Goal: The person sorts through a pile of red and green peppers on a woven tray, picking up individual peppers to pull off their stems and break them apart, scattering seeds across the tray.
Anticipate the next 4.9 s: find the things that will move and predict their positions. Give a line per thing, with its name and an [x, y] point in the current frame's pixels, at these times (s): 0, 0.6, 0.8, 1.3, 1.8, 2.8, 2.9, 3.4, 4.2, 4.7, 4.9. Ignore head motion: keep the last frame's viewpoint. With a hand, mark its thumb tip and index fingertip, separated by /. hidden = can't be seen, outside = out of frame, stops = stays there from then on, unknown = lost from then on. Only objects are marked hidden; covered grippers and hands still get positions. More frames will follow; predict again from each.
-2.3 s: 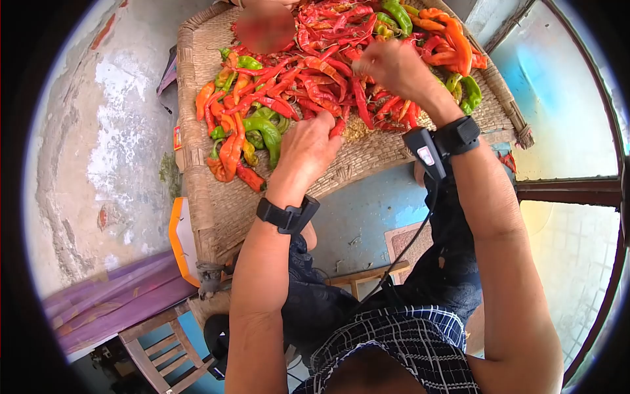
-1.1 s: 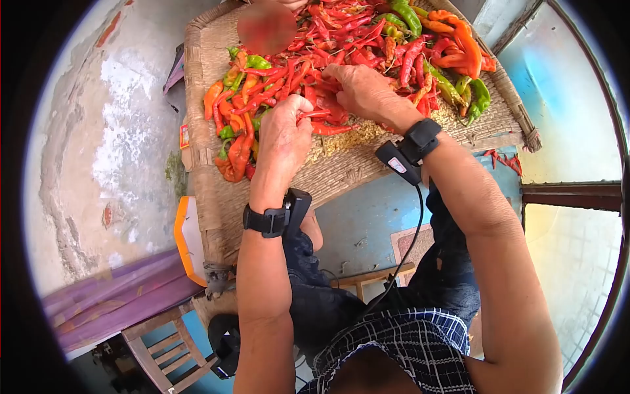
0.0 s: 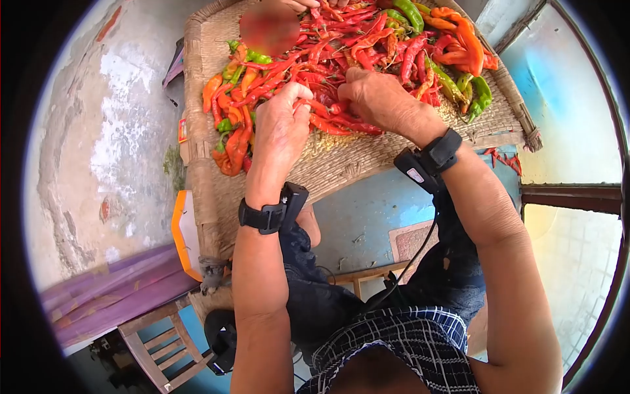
long red chili: hidden hidden hidden hidden [335, 92] [328, 77] [337, 29] hidden hidden hidden hidden
left hand: [305, 105]/[307, 97] [312, 104]/[310, 99] [315, 104]/[312, 95] [314, 102]/[312, 96] [322, 100]/[319, 91] [299, 96]/[301, 93] [292, 93]/[294, 90] [267, 75]/[264, 66] [291, 85]/[284, 69] [345, 118]/[343, 96] [345, 120]/[342, 83]
right hand: [357, 103]/[347, 96] [324, 99]/[325, 91] [326, 103]/[324, 94] [349, 125]/[351, 107] [348, 100]/[350, 104] [343, 89]/[344, 86] [346, 67]/[348, 67] [327, 87]/[337, 92] [313, 101]/[320, 84] [369, 105]/[368, 82] [377, 89]/[374, 75]

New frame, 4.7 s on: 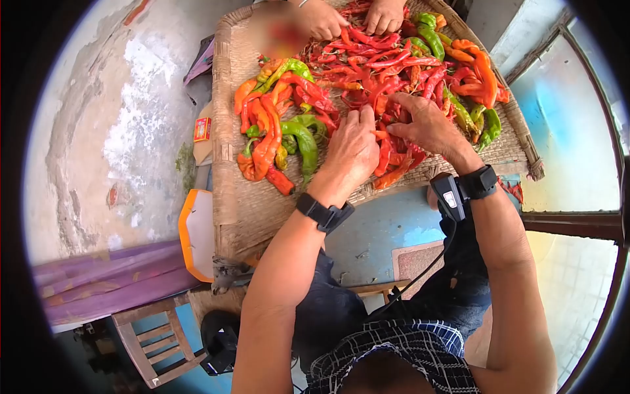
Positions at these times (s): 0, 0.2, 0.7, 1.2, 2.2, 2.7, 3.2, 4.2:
long red chili: hidden [391, 96] [391, 96] [365, 102] [395, 58] [430, 49] stops
short red chili: hidden hidden hidden hidden hidden hidden [328, 105] [342, 111]
left hand: [368, 139]/[367, 117] [368, 140]/[370, 106] [348, 110]/[356, 82] [344, 102]/[338, 79] [344, 145]/[345, 129] [330, 115]/[328, 93] [324, 112]/[322, 94] [356, 113]/[354, 113]
right hand: [391, 129]/[392, 107] [401, 115]/[398, 101] [412, 58]/[424, 31] [378, 107]/[380, 95] [397, 66]/[394, 75] [394, 130]/[388, 122] [359, 100]/[358, 85] [353, 101]/[363, 104]

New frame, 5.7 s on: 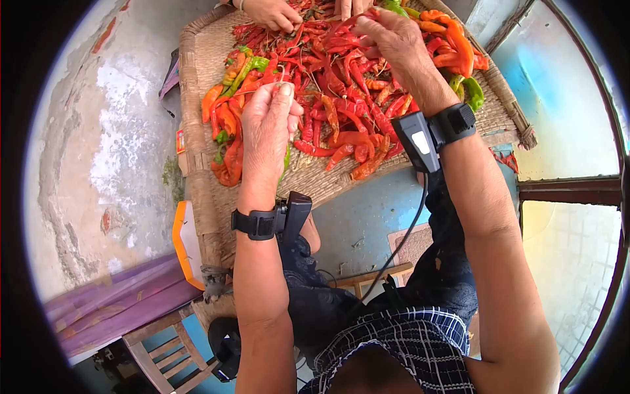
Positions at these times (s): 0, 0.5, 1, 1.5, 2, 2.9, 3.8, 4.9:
mottled red-orange pepper: hidden hidden [308, 105] [292, 94] stops
left hand: [287, 86]/[296, 86] [336, 118]/[323, 113] [310, 114]/[305, 107] [292, 104]/[291, 97] stops
right hand: [359, 15]/[355, 23] [330, 84]/[328, 73] [350, 97]/[346, 85] [340, 88]/[340, 81] [349, 102]/[353, 96] [348, 87]/[341, 76] [341, 114]/[347, 105] [358, 45]/[371, 35]

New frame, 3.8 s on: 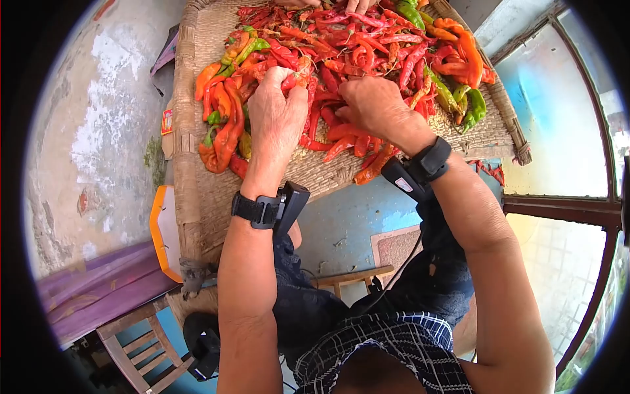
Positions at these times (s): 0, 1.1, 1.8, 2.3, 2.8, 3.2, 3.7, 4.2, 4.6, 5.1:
small orange pepper: [371, 170] [371, 170] [371, 170] [371, 170] [371, 170] [371, 170] [371, 170] [371, 170] [364, 204] [360, 211]
mottled red-orange pepper: [295, 78] [298, 78] [295, 80] [298, 82] [301, 81] [305, 82] [309, 79] [314, 84] [318, 89] [324, 94]
left hand: [297, 85]/[293, 76] [296, 89]/[293, 79] [297, 90]/[290, 79] [297, 91]/[290, 80] [299, 93]/[293, 81] [303, 92]/[298, 80] [305, 86]/[301, 78] [312, 96]/[309, 85] [321, 107]/[317, 97] [314, 106]/[311, 93]
right hand: [343, 108]/[351, 100] [373, 40]/[386, 32] [382, 28]/[382, 22] [360, 90]/[364, 88] [360, 79]/[372, 75] [384, 107]/[385, 99] [396, 36]/[401, 12] [394, 212]/[392, 210] [383, 207]/[378, 202] [374, 218]/[375, 218]

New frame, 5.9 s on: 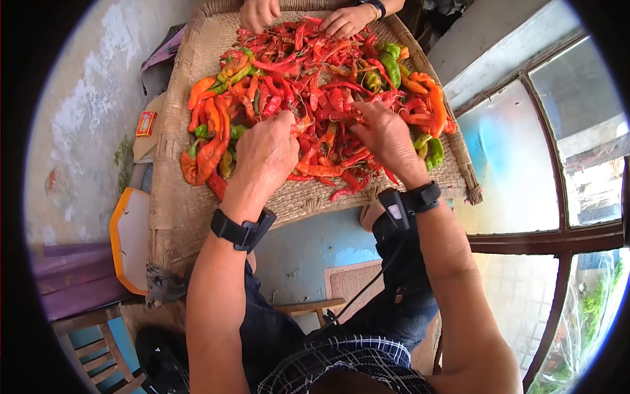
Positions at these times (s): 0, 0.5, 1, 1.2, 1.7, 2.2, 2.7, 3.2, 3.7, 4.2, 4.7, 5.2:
left hand: [289, 136]/[286, 125] [295, 140]/[293, 129] [295, 140]/[294, 130] [297, 142]/[296, 132] [299, 144]/[298, 135] [290, 138]/[291, 130] [292, 142]/[293, 134] [293, 143]/[290, 136] [299, 146]/[296, 138] stops
right hand: [357, 128]/[359, 105] [344, 88]/[348, 68] [380, 97]/[389, 78] [391, 149]/[386, 128] [336, 130]/[328, 114] [370, 97]/[370, 93] [335, 115]/[331, 93] [390, 98]/[387, 81] [373, 80]/[376, 69] [361, 79]/[359, 63] [336, 110]/[333, 97] [341, 108]/[338, 96]

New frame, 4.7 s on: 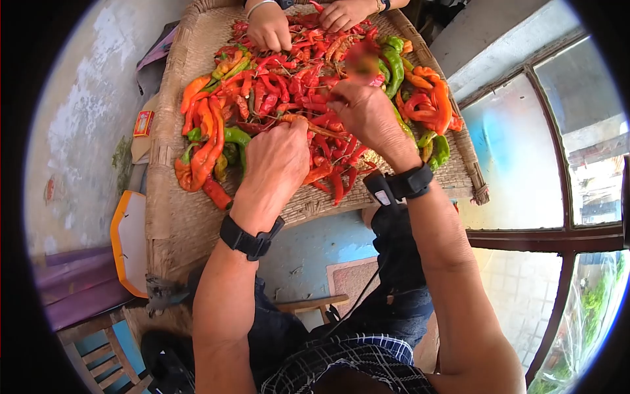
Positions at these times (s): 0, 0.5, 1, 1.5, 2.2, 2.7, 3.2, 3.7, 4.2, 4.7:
long wrinkled orange chili: [315, 126] [315, 126] [315, 126] [300, 130] [332, 78] [319, 96] stops
smooth red chili: hidden hidden hidden hidden hidden hidden [306, 129] [304, 128] [342, 74] hidden
left hand: [301, 142]/[295, 134] [302, 142]/[296, 135] [302, 144]/[296, 138] [295, 153]/[297, 148] [293, 156]/[296, 151] [292, 158]/[294, 155] [295, 160]/[306, 152] [293, 134]/[292, 131] [292, 116]/[276, 121] [296, 117]/[281, 124]
right hand: [337, 107]/[334, 94] [343, 105]/[340, 92] [344, 96]/[344, 91] [313, 138]/[310, 126] [329, 102]/[331, 79] [354, 81]/[359, 75] [322, 126]/[327, 121] [322, 126]/[322, 112] [365, 69]/[362, 67] [341, 125]/[343, 119]

